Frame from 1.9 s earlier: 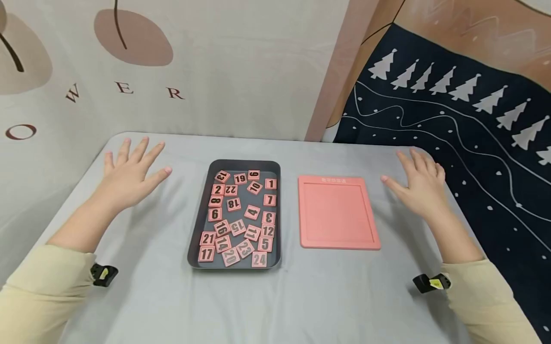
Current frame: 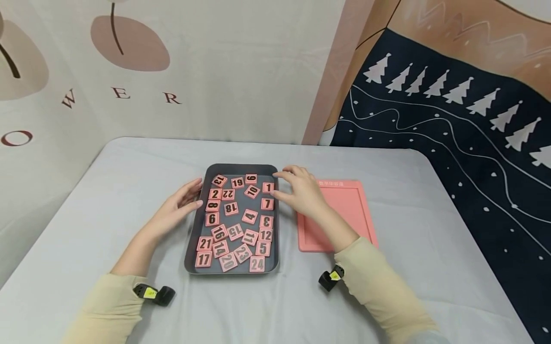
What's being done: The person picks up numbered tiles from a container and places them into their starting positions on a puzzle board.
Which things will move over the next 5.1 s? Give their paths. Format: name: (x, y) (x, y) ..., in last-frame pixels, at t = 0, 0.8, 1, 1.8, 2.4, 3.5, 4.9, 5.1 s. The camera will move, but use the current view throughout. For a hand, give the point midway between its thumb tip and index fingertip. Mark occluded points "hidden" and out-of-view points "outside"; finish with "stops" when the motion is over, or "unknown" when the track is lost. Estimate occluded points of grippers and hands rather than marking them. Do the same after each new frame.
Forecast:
pink number 1 tile: (268, 187) (268, 188) (268, 188) (267, 187) (267, 185) (294, 184) (308, 192) (307, 192)
right hand: (265, 183) (259, 186) (258, 187) (258, 188) (257, 186) (285, 185) (299, 193) (298, 193)

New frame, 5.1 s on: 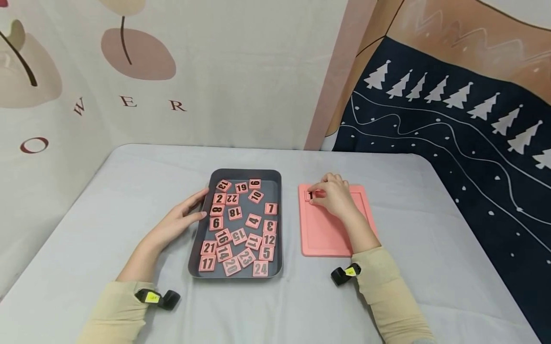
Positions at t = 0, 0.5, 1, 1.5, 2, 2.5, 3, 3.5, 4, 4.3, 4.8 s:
right hand: (301, 197) (297, 192) (270, 191) (235, 198) (217, 201) (216, 198) (215, 197) (215, 199) (213, 201) (214, 199) (226, 197)

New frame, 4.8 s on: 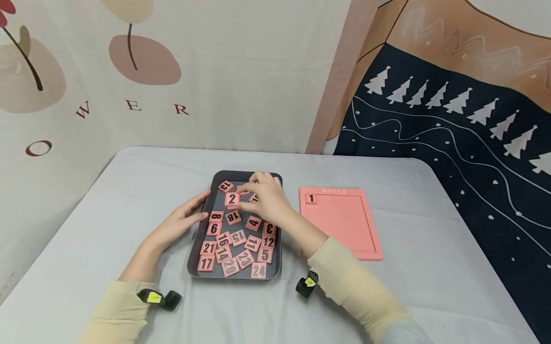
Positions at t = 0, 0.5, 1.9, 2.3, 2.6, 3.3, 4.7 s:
pink number 2 tile: (232, 199) (265, 199) (325, 198) (322, 199) (322, 198) hidden (322, 198)
right hand: (228, 200) (263, 201) (323, 199) (320, 198) (320, 198) (285, 203) (262, 227)

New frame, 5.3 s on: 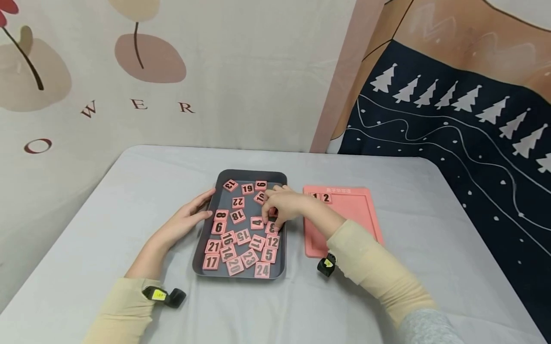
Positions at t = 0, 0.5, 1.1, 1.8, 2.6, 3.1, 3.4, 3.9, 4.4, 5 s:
pink number 3 tile: (271, 227) (268, 224) (266, 212) (294, 201) (334, 194) (340, 197) stops
right hand: (262, 229) (262, 227) (260, 215) (289, 205) (327, 197) (334, 204) (333, 205) (332, 202) (331, 194) (292, 192)

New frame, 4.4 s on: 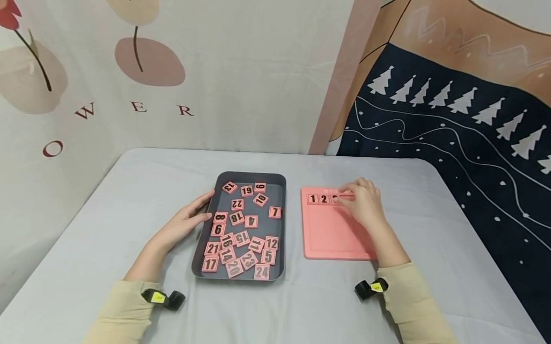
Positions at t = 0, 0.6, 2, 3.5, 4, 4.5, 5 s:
pink number 4 tile: (251, 222) (251, 222) (251, 222) (257, 215) (271, 211) (295, 204) (319, 199)
right hand: (330, 196) (291, 193) (243, 220) (255, 216) (268, 214) (292, 209) (316, 204)

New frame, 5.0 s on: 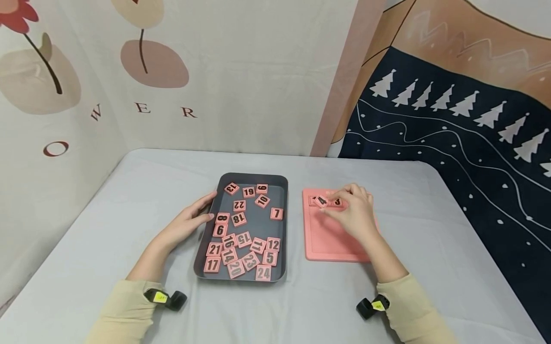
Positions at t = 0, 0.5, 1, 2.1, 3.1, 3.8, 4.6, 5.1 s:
pink number 4 tile: (321, 201) (339, 197) (347, 198) (348, 202) hidden (348, 202) stops
right hand: (318, 206) (335, 202) (341, 204) (344, 208) (312, 211) (269, 251) (263, 260) (263, 261)

